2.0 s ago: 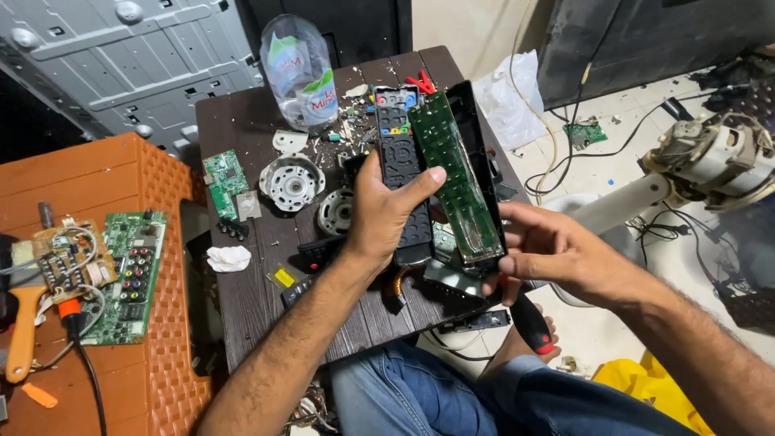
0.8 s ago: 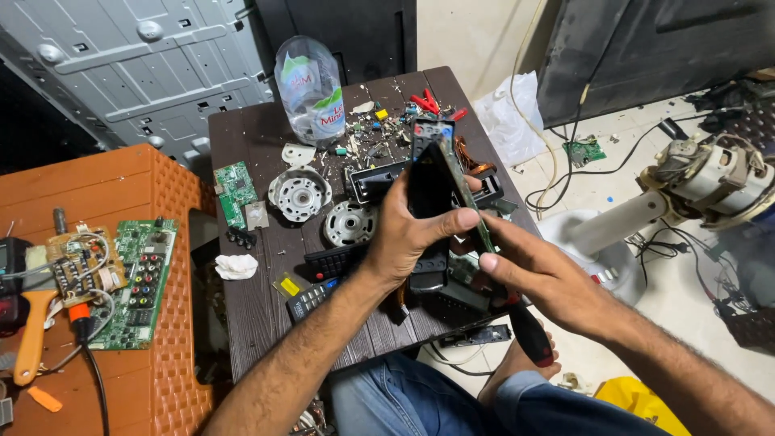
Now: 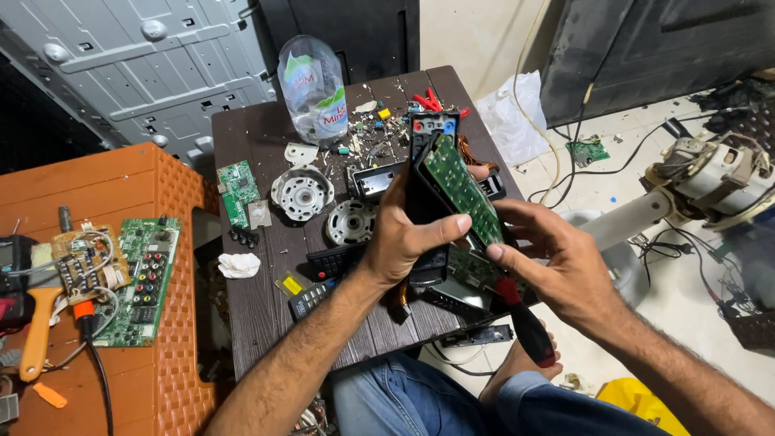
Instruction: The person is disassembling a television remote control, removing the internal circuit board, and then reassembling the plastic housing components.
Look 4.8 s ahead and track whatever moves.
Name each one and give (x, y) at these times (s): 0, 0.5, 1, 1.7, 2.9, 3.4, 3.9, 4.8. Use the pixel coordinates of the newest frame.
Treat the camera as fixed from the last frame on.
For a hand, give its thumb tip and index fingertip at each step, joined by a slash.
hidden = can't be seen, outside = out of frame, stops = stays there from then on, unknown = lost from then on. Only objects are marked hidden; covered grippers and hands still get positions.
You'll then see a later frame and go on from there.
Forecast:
long green and brown circuit board: (466, 196) (478, 203) (480, 213) (578, 195) (510, 217) (478, 215) (505, 207) (527, 210)
left hand: (473, 222)/(455, 163) (478, 229)/(463, 176) (468, 207)/(446, 168) (445, 210)/(440, 159) (465, 237)/(469, 193) (466, 238)/(463, 194) (455, 223)/(448, 170) (462, 219)/(449, 168)
right hand: (486, 253)/(493, 204) (501, 255)/(499, 204) (503, 240)/(505, 194) (533, 255)/(556, 185) (503, 276)/(505, 201) (493, 283)/(492, 205) (490, 271)/(503, 203) (490, 268)/(503, 218)

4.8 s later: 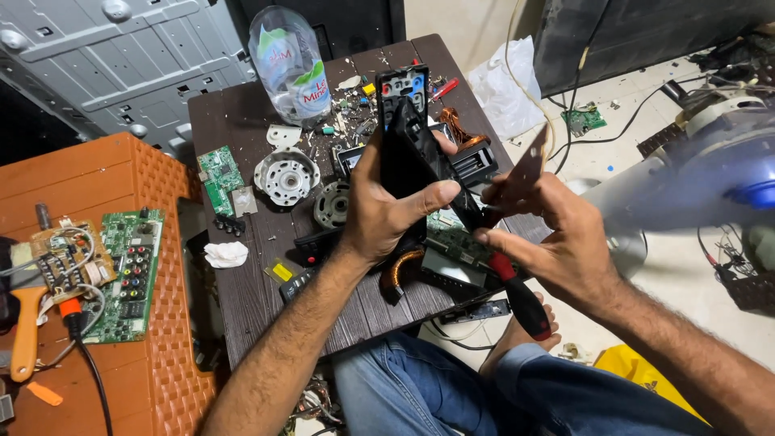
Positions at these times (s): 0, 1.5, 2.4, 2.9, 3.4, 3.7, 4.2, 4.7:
long green and brown circuit board: (518, 179) (501, 154) (559, 185) (517, 169) (498, 180) (489, 191) (497, 191) (502, 205)
opened black remote housing halves: (412, 163) (454, 177) (435, 152) (474, 137) (458, 142) (449, 153) (452, 159) (455, 161)
left hand: (449, 192)/(434, 137) (487, 217)/(473, 180) (458, 210)/(457, 146) (446, 195)/(462, 167) (432, 165)/(449, 162) (432, 162)/(449, 165) (443, 172)/(453, 177) (445, 184)/(458, 167)
right hand: (482, 242)/(493, 189) (479, 235)/(481, 195) (487, 223)/(504, 171) (533, 168)/(529, 183) (483, 217)/(487, 155) (488, 214)/(490, 170) (491, 215)/(506, 170) (502, 219)/(507, 187)

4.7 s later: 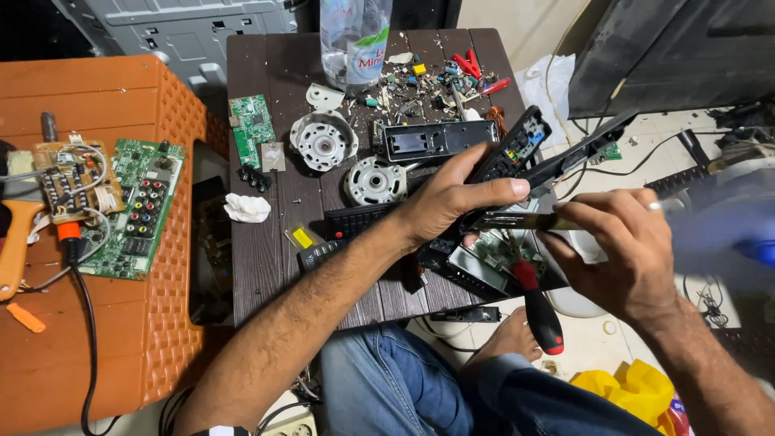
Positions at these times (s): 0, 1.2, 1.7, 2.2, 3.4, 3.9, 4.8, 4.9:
long green and brown circuit board: (551, 222) (544, 192) (543, 186) (548, 195) (555, 191) stops
opened black remote housing halves: (527, 167) (498, 181) (500, 188) (499, 188) (513, 196) stops
left hand: (516, 189)/(522, 174) (536, 208)/(529, 154) (518, 205)/(521, 169) (527, 212)/(532, 165) (515, 216)/(524, 184) (533, 227)/(536, 181) (511, 217)/(519, 174) (524, 220)/(526, 182)
right hand: (545, 236)/(563, 205) (536, 231)/(539, 175) (553, 218)/(547, 178) (556, 223)/(543, 184) (570, 220)/(558, 186) (585, 217)/(571, 179) (573, 218)/(546, 205) (574, 219)/(548, 194)

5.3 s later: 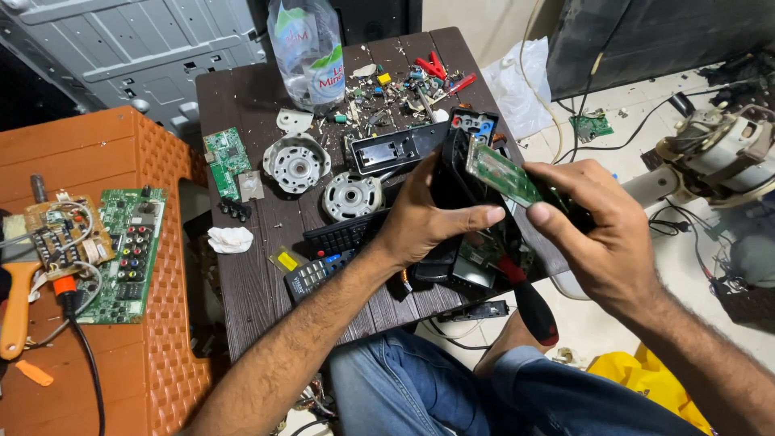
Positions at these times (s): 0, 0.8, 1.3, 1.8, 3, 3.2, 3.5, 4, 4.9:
long green and brown circuit board: (530, 191) (544, 195) (551, 199) (522, 232) (523, 240) (524, 242) (523, 241) (520, 231) (299, 206)
opened black remote housing halves: (460, 194) (474, 188) (472, 198) (459, 211) (462, 213) (463, 215) (463, 213) (467, 218) (252, 191)
left hand: (494, 221)/(489, 162) (487, 210)/(498, 173) (468, 190)/(478, 151) (471, 187)/(469, 193) (472, 182)/(484, 164) (473, 183)/(485, 181) (473, 180)/(482, 178) (480, 192)/(470, 216) (283, 159)/(277, 138)
right hand: (534, 210)/(528, 170) (572, 211)/(539, 179) (585, 190)/(543, 191) (536, 222)/(516, 204) (537, 227)/(521, 207) (538, 229)/(523, 209) (535, 226)/(514, 205) (533, 212)/(537, 188) (545, 245)/(524, 224)

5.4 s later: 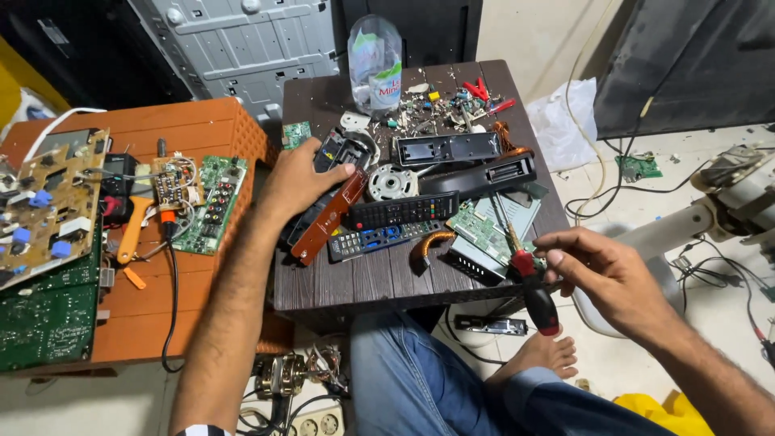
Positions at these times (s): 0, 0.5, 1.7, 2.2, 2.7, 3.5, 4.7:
opened black remote housing halves: (321, 188) (336, 177) (329, 191) stops
black remote with blue and grey buttons: (480, 177) (480, 177) (494, 182) (503, 149) (511, 193) (513, 203) (488, 213)
left hand: (347, 170)/(321, 148) (348, 160)/(319, 134) (475, 204)/(475, 172) (520, 169)/(513, 131) (521, 202)/(524, 162) (513, 219)/(524, 180) (477, 127)/(458, 116)
right hand: (557, 261)/(540, 246) (558, 260)/(545, 246) (541, 261)/(535, 248) (547, 256)/(538, 240) (533, 259)/(526, 229) (541, 261)/(534, 223) (546, 248)/(535, 225)

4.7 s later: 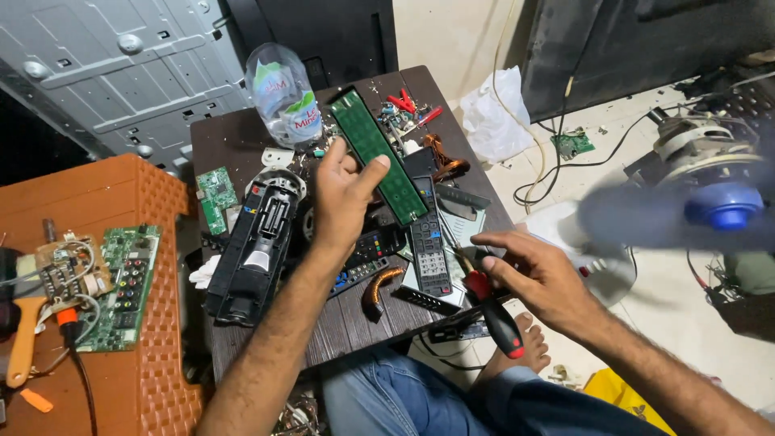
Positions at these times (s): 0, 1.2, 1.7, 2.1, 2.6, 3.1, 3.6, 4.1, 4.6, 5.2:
long dark green circuit board: (377, 157) (275, 282) stops
black remote with red power button: (369, 246) (369, 246) (369, 246) (351, 240) (371, 163) (420, 183) (427, 207) (421, 217) (413, 227) (419, 228)
right hand: (493, 263)/(478, 239) (513, 289)/(493, 270) (521, 315)/(495, 295) (488, 339)/(464, 323) (462, 323)/(444, 296) (448, 312)/(441, 297) (494, 283)/(490, 267) (446, 278)/(434, 239) (433, 283)/(416, 247) (447, 300)/(435, 254)

